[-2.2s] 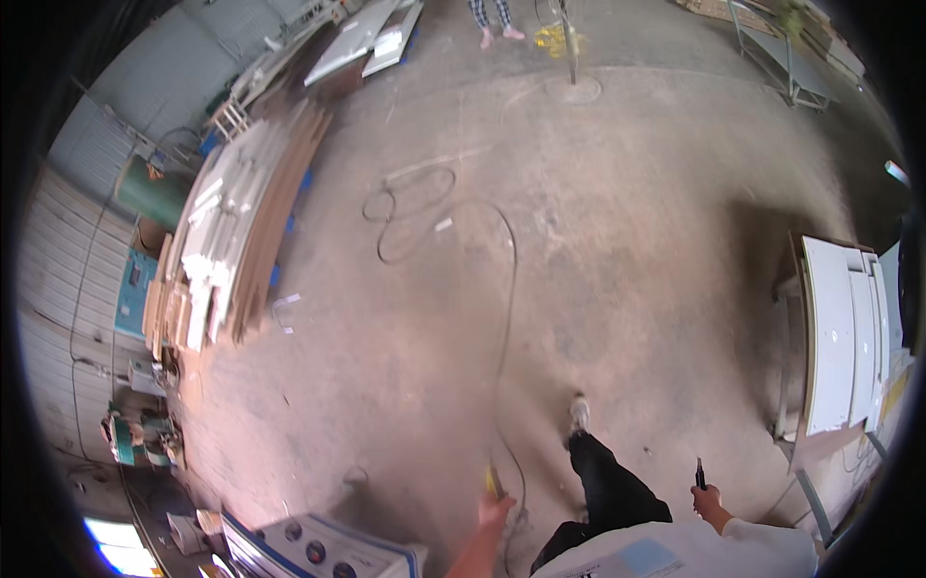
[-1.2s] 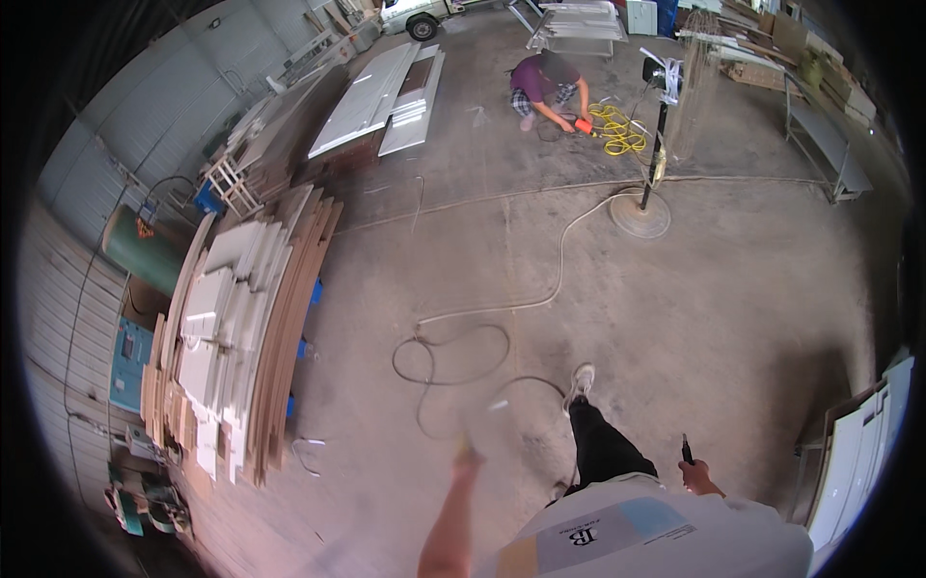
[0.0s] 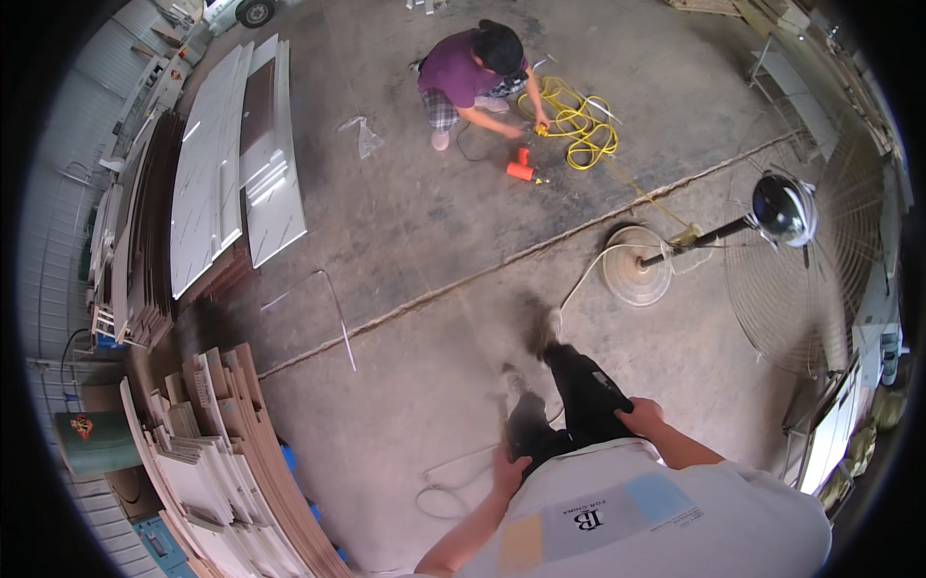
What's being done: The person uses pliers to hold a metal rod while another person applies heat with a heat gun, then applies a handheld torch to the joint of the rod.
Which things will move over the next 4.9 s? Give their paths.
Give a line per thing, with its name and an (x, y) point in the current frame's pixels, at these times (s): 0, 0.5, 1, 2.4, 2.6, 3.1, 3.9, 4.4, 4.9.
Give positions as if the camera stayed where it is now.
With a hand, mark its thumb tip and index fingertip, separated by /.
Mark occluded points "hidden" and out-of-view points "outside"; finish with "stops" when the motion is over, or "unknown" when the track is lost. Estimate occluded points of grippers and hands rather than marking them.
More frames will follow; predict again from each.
yellow and black pliers: (505, 431) (491, 366) (511, 297) (488, 216) (478, 221) (485, 200) (489, 213) (496, 210) (502, 216)
black utility knife: (622, 405) (622, 335) (613, 272) (585, 249) (585, 253) (580, 251) (510, 207) (517, 209) (527, 206)
small metal rod fitting: hidden hidden hidden (482, 198) (459, 208) (472, 190) (478, 202) (486, 199) (491, 202)
left hand: (529, 460)/(514, 446) (525, 398)/(507, 384) (543, 317)/(521, 308) (496, 242)/(485, 228) (506, 237)/(512, 230) (489, 217)/(517, 215) (506, 228)/(513, 225) (514, 224)/(519, 221) (522, 230)/(520, 227)
right hand: (616, 414)/(625, 412) (609, 339)/(617, 341) (601, 271)/(608, 276) (591, 257)/(602, 259) (590, 260)/(602, 260) (587, 258)/(598, 257) (513, 211)/(519, 211) (520, 213)/(525, 212) (527, 211)/(532, 209)

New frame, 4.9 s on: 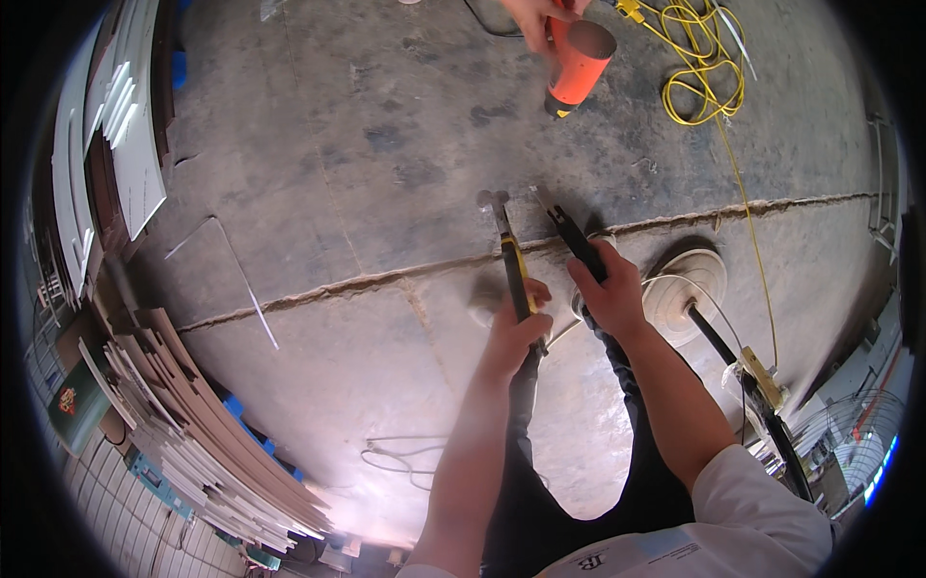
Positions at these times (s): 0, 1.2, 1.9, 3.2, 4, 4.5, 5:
yellow and black pliers: (511, 249) (469, 178) (461, 148) (443, 154) (449, 155) (448, 157) (458, 161)
black utility knife: (576, 241) (623, 127) (589, 73) (533, 90) (521, 81) (488, 88) (487, 104)
small metal rod fitting: (493, 199) (481, 139) (461, 115) (452, 129) (462, 119) hidden hidden
left hand: (547, 319)/(543, 297) (462, 240)/(454, 217) (474, 194)/(465, 193) (446, 190)/(418, 174) (458, 191)/(449, 185) (454, 174)/(443, 172) (462, 183)/(456, 184)
right hand: (572, 263)/(582, 250) (619, 148)/(631, 139) (573, 88)/(580, 75) (529, 106)/(542, 85) (515, 99)/(528, 80) (493, 104)/(505, 87) (498, 112)/(510, 96)

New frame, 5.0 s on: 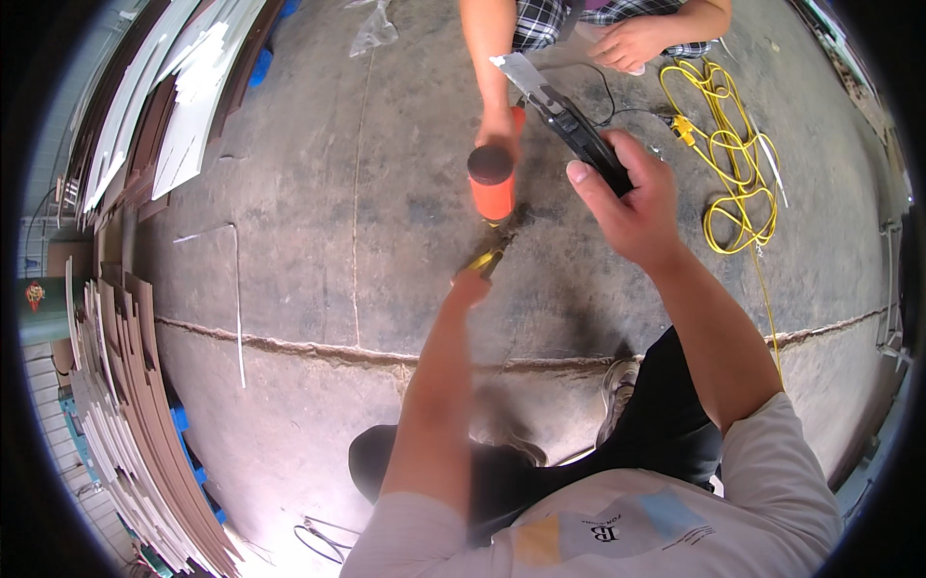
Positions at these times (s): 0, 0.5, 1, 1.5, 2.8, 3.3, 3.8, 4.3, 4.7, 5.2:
yellow and black pliers: (491, 259) (496, 257) (494, 259) (491, 258) (514, 268) (507, 269) (510, 269) (514, 309) (541, 344) (582, 347)
black utility knife: (576, 131) (570, 142) (570, 142) (569, 143) (611, 295) (609, 307) stops
left hand: (489, 282)/(482, 283) (493, 279)/(486, 275) (493, 287)/(483, 284) (493, 287)/(482, 289) (478, 289)/(472, 281) (474, 290)/(468, 286) (473, 288)/(468, 285) (490, 346)/(483, 350) (518, 384)/(526, 388) (565, 416)/(545, 438)

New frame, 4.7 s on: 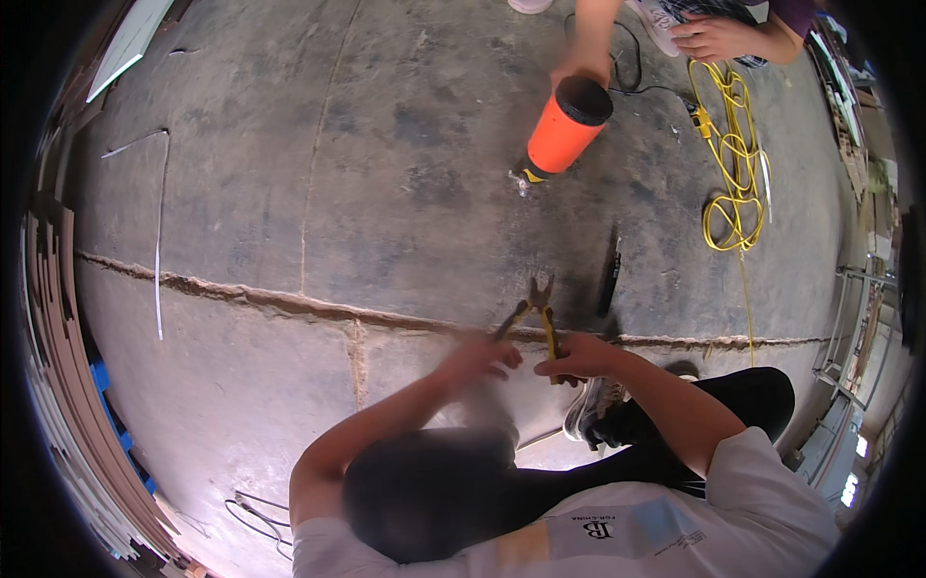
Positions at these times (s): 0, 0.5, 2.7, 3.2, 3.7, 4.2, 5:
yellow and black pliers: (537, 311) (622, 326) (696, 262) (687, 267) (682, 270) (679, 271) (668, 281)
left hand: (507, 356)/(514, 361) (592, 406)/(560, 429) outside/(595, 541) outside outside/(578, 572) outside (652, 535)/(605, 516)
right hand: (540, 373)/(555, 380) (642, 381)/(628, 401) (697, 330)/(669, 331) (690, 324)/(665, 337) (687, 323)/(659, 336) (681, 320)/(659, 339) (669, 322)/(650, 343)

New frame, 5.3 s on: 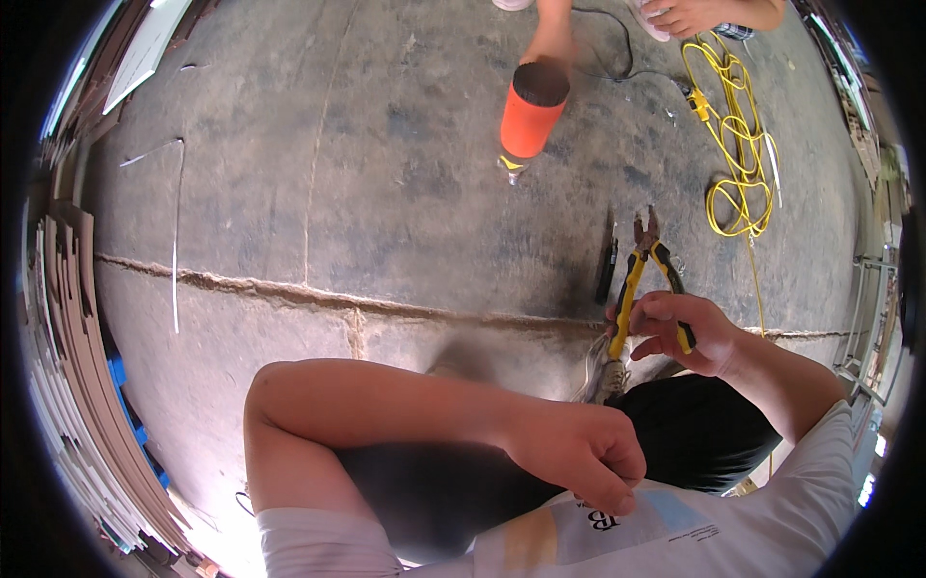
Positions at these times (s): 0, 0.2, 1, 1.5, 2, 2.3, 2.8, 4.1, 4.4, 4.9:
yellow and black pliers: (648, 257) (650, 257) (649, 240) (641, 245) (638, 240) (636, 241) (641, 247) (636, 258) stops
left hand: (627, 510)/(579, 496) (624, 503)/(577, 495) (609, 464)/(584, 458) (615, 452)/(590, 450) (611, 456)/(590, 453) (616, 460)/(601, 459) (624, 457)/(608, 457) (626, 442)/(612, 447) (627, 440)/(612, 444) (629, 434)/(613, 440)
right hand: (650, 300)/(624, 312) (647, 301)/(628, 315) (629, 291)/(610, 299) (628, 312)/(614, 315) (636, 322)/(621, 317) (644, 326)/(620, 315) (649, 317)/(628, 307) (641, 312)/(621, 317) stops

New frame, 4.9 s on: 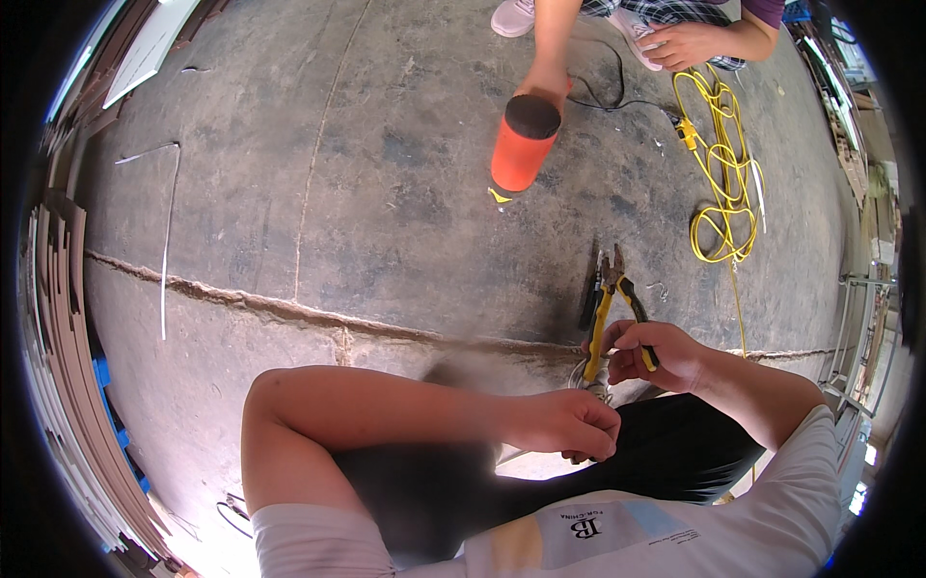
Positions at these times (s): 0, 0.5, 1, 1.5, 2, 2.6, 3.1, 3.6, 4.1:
yellow and black pliers: (615, 290) (615, 289) (616, 288) (616, 292) (609, 298) (613, 295) (616, 294) (601, 309) (531, 335)
left hand: (611, 454)/(595, 459) (610, 448)/(595, 455) (609, 428)/(595, 439) (609, 408)/(601, 417) (593, 392)/(589, 377) (593, 401)/(598, 378) (594, 404)/(601, 374) (607, 390)/(603, 370) (551, 399)/(554, 393)
right hand: (620, 339)/(601, 344) (621, 339)/(602, 343) (624, 339)/(604, 342) (622, 340)/(603, 346) (616, 342)/(603, 350) (614, 340)/(602, 349) (617, 347)/(602, 351) (585, 372)/(576, 359) (552, 426)/(553, 388)

